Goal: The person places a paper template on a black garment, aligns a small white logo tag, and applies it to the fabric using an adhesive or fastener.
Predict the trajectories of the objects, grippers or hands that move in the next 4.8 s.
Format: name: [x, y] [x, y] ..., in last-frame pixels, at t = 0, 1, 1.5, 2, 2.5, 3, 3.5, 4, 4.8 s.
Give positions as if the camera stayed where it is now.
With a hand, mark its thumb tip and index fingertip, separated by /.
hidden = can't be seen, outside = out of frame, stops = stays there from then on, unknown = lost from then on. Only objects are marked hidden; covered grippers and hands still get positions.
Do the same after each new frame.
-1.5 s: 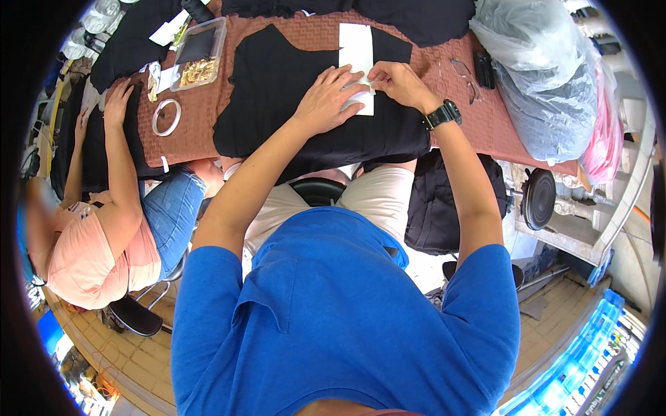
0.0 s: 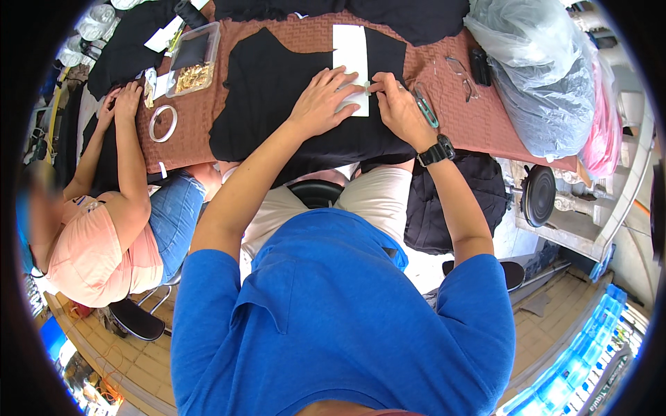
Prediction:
white paper template: [351, 68] [348, 64] [443, 1] [453, 24] stops
right hand: [383, 95]/[378, 80] [372, 104]/[369, 87] [361, 108]/[364, 95] [357, 119]/[362, 107] [351, 134]/[360, 112] [373, 82]/[375, 79] [367, 84]/[372, 77] [363, 89]/[374, 81] [431, 70]/[439, 57]

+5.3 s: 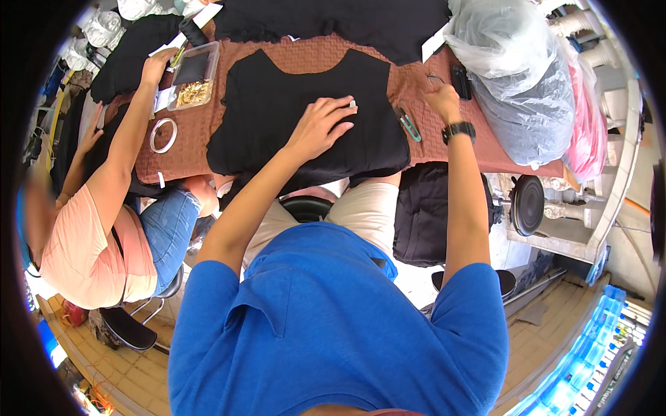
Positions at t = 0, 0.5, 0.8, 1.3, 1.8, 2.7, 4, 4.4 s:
black sleeveless garment: [302, 125] [302, 125] [305, 123] [296, 54] [300, 115] [309, 117] [311, 123] [310, 129]
small white and gold logo tag: [353, 105] [356, 107] [356, 107] outside [343, 134] [337, 117] [322, 101] [326, 109]
sewing needle with thread: hidden hidden hidden hidden [365, 94] [392, 104] hidden hidden
left hand: [346, 125]/[349, 108] [238, 83]/[231, 73] [246, 71]/[238, 68] unknown
right hand: [425, 96]/[430, 93] [402, 86]/[403, 86] [377, 79]/[378, 78] outside [366, 96]/[369, 97] [397, 114]/[397, 111] [338, 119]/[320, 106] [341, 123]/[325, 111]

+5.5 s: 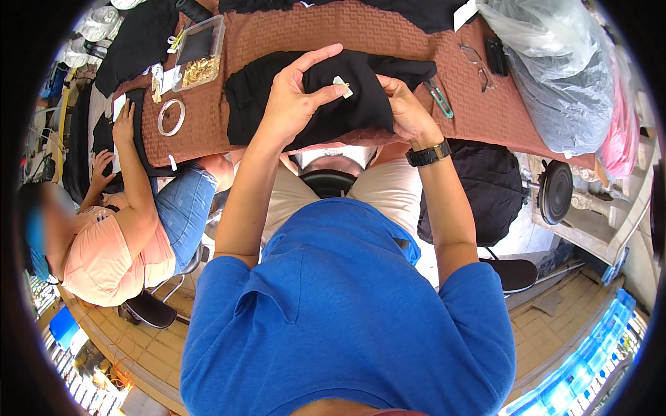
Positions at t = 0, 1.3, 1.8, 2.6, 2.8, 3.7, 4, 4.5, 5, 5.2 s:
left hand: [348, 92]/[342, 51] [345, 93]/[340, 51] [347, 95]/[343, 52] [345, 93]/[337, 53] [347, 95]/[339, 54] [345, 83]/[336, 43] [348, 80]/[335, 35] stops
right hand: [363, 97]/[349, 79] [363, 101]/[349, 80] [363, 98]/[350, 81] [371, 89]/[370, 75] [367, 86]/[367, 70] [399, 92]/[395, 85] [366, 78]/[361, 70] stops

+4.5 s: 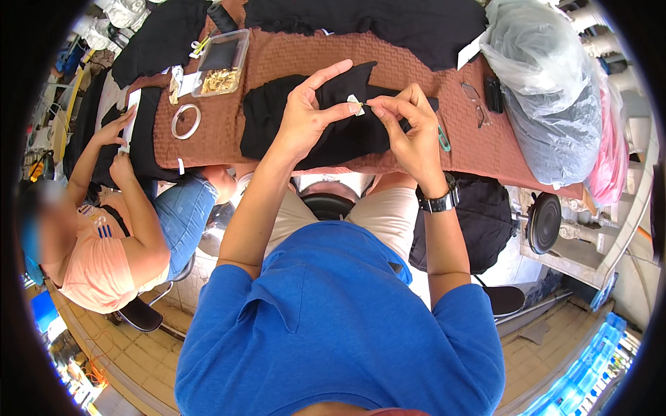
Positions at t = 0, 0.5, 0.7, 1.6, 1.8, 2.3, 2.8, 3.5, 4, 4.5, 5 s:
left hand: [362, 108]/[352, 65] [362, 109]/[353, 66] [363, 108]/[354, 65] [365, 113]/[359, 71] [366, 113]/[360, 71] [361, 112]/[353, 75] [354, 109]/[344, 73] [361, 111]/[351, 70] [362, 110]/[352, 71] [362, 119]/[358, 80] [363, 120]/[359, 81]
right hand: [378, 110]/[373, 100] [380, 110]/[374, 101] [379, 111]/[374, 101] [378, 113]/[375, 106] [376, 113]/[375, 104] [370, 110]/[368, 105] [419, 117]/[420, 111] [383, 115]/[373, 104] [382, 112]/[373, 104] [376, 115]/[375, 109] [379, 116]/[375, 110]

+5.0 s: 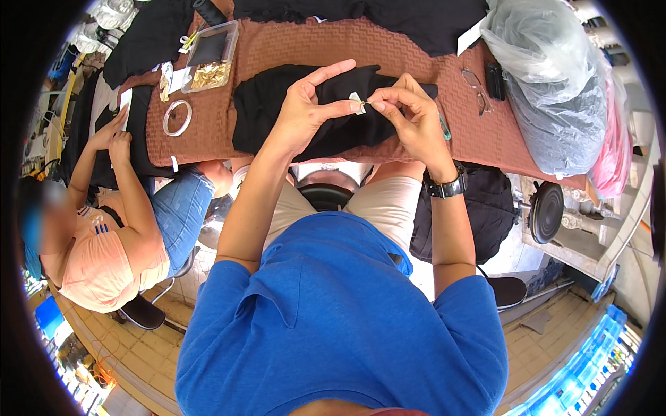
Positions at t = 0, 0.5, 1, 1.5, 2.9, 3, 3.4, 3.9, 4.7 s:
small white and gold logo tag: [358, 103] [354, 100] [354, 102] [355, 104] [356, 105] [357, 105] [357, 103] [355, 101] [343, 98]
left hand: [358, 109]/[353, 68] [358, 102]/[349, 60] [358, 104]/[349, 62] [356, 108]/[351, 68] [359, 107]/[352, 67] [358, 109]/[353, 69] [359, 105]/[352, 67] [358, 104]/[348, 65] [346, 100]/[335, 65]
right hand: [375, 105]/[371, 98] [375, 104]/[370, 96] [375, 104]/[368, 97] [375, 105]/[371, 99] [371, 107]/[368, 101] [372, 106]/[369, 100] [373, 98]/[374, 86] [366, 103]/[364, 97] [298, 214]/[292, 219]

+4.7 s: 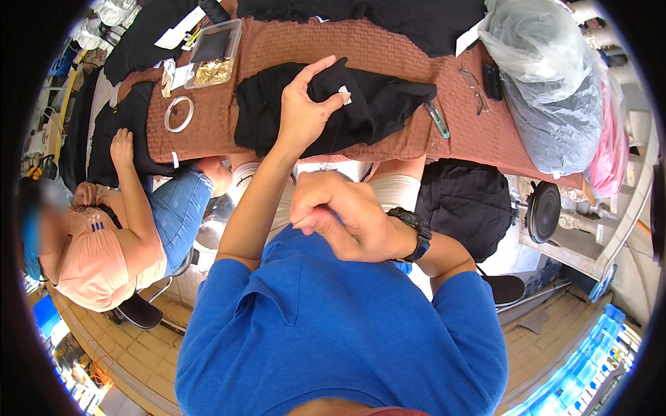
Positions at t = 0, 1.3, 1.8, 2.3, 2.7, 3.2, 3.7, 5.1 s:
small white and gold logo tag: [344, 96] [351, 93] [356, 97] [357, 102] [355, 96] [350, 93] [348, 95] [347, 89]
left hand: [348, 97]/[337, 63] [353, 98]/[345, 58] [358, 101]/[350, 60] [360, 104]/[354, 64] [356, 101]/[349, 65] [353, 98]/[340, 62] [349, 98]/[339, 63] [353, 91]/[337, 50]
right hand: [303, 204]/[297, 208] [380, 98]/[369, 88] [376, 98]/[371, 91] [370, 105]/[368, 99] [370, 97]/[370, 86] [359, 100]/[357, 94] [302, 200]/[304, 195] [369, 100]/[363, 87]

